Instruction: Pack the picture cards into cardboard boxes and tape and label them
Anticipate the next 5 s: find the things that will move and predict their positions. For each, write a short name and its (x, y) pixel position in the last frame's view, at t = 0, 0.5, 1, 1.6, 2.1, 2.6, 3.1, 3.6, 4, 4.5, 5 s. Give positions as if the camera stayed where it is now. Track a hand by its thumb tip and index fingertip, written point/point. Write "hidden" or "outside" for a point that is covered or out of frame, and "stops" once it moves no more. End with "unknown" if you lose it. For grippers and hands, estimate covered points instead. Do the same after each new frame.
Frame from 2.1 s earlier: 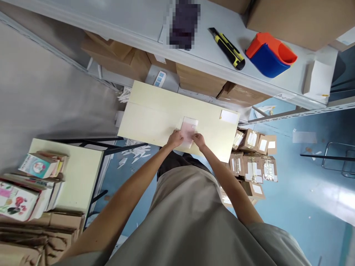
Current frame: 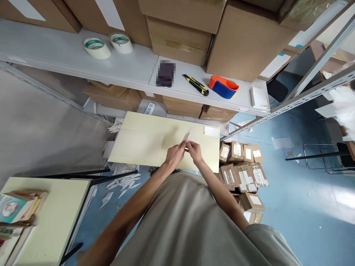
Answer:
pink picture card pack in clear bag: (185, 139) (188, 136) (188, 137) (183, 143) (175, 143) (162, 142) (138, 139) (132, 126) (134, 128) stops
left hand: (183, 149)/(187, 144) (179, 137)/(176, 131) (179, 138)/(177, 133) (180, 145)/(180, 138) (167, 147)/(169, 137) (151, 142)/(154, 133) (130, 139)/(135, 138) (128, 129)/(130, 127) (98, 146)/(107, 148) (41, 240)/(63, 228) outside
right hand: (185, 139)/(183, 145) (198, 136)/(197, 142) (198, 136)/(196, 141) (186, 143)/(186, 141) (187, 148)/(185, 146) (172, 145)/(173, 144) (142, 142)/(147, 142) (134, 132)/(139, 131) (114, 147)/(118, 148) (75, 213)/(89, 205) outside

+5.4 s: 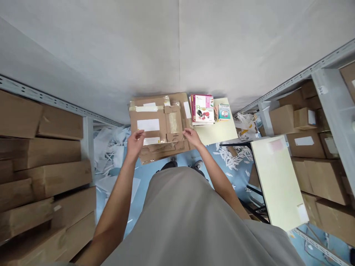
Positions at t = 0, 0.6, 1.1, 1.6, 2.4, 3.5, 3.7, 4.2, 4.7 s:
small cardboard box with white labels: (156, 124) (154, 125) (178, 128) (245, 154) (292, 177) (299, 186) (299, 186) (295, 184) (295, 184)
left hand: (146, 133)/(144, 131) (130, 127)/(130, 127) (154, 120)/(153, 119) (242, 145)/(232, 140) (298, 166)/(287, 159) (316, 177)/(298, 171) (316, 181)/(298, 175) (310, 179)/(295, 172) (303, 178)/(296, 173)
right hand: (181, 131)/(181, 130) (177, 125)/(181, 123) (204, 140)/(204, 139) (268, 177)/(262, 172) (305, 198)/(299, 199) (324, 207)/(311, 198) (327, 207)/(313, 199) (322, 203)/(309, 197) (317, 203)/(309, 200)

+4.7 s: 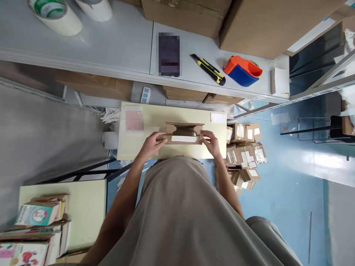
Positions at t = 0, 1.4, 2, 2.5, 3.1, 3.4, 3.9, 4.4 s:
small cardboard box with white labels: (184, 134) (183, 136) (182, 136) (179, 133) (179, 133) (179, 133) (179, 133) (174, 136)
orange and blue tape dispenser: (243, 71) (243, 71) (243, 71) (243, 71) (240, 70) (235, 85) (178, 124) (159, 139)
left hand: (168, 140)/(166, 135) (169, 135)/(168, 132) (169, 133)/(164, 132) (184, 122)/(183, 118) (237, 93)/(241, 89) (221, 110)/(219, 106) (174, 137)/(174, 136) (127, 134)/(146, 133)
right hand: (200, 137)/(200, 133) (200, 137)/(198, 134) (201, 136)/(199, 136) (221, 125)/(217, 125) (235, 75)/(239, 69) (231, 97)/(235, 91) (175, 134)/(184, 128) (156, 150)/(169, 140)

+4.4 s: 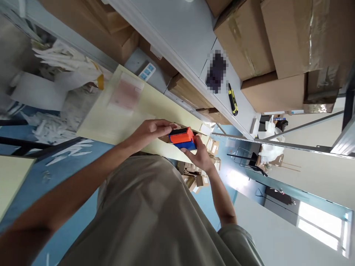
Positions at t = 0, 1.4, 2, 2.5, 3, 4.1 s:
small cardboard box with white labels: (169, 134) (175, 136) (176, 136) (177, 137) (179, 138) (176, 141)
orange and blue tape dispenser: (183, 139) (190, 141) (186, 139) (187, 143) (184, 146) (190, 145)
left hand: (174, 128)/(175, 130) (166, 128)/(162, 131) (170, 130)/(168, 133) (173, 148)/(170, 122) (174, 143)/(183, 133) (173, 139)/(168, 137)
right hand: (180, 148)/(187, 142) (185, 141)/(200, 146) (181, 139)/(194, 144) (182, 144)/(195, 147) (178, 147)/(192, 150) (189, 146)/(195, 144)

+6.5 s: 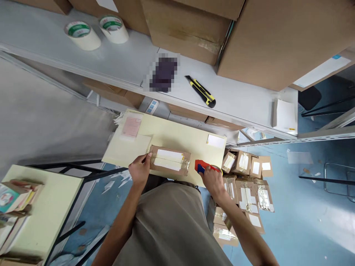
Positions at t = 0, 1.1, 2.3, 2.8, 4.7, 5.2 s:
small cardboard box with white labels: (169, 160) (164, 167) (166, 145) (169, 144) (173, 154) (173, 154)
orange and blue tape dispenser: (206, 169) (244, 92) (245, 96) stops
left hand: (150, 153)/(151, 156) (215, 133)/(224, 112) (149, 148)/(153, 149) (149, 156)/(151, 156) (122, 135)/(124, 134) unknown
right hand: (202, 172)/(206, 172) (244, 101)/(245, 94) (185, 160)/(188, 159) (185, 162)/(184, 163) (122, 135)/(127, 134) unknown

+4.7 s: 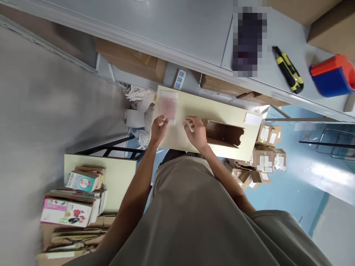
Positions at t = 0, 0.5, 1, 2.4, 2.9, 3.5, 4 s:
pink picture card pack in clear bag: (168, 108) (166, 106) (164, 104) (228, 134) (223, 135) stops

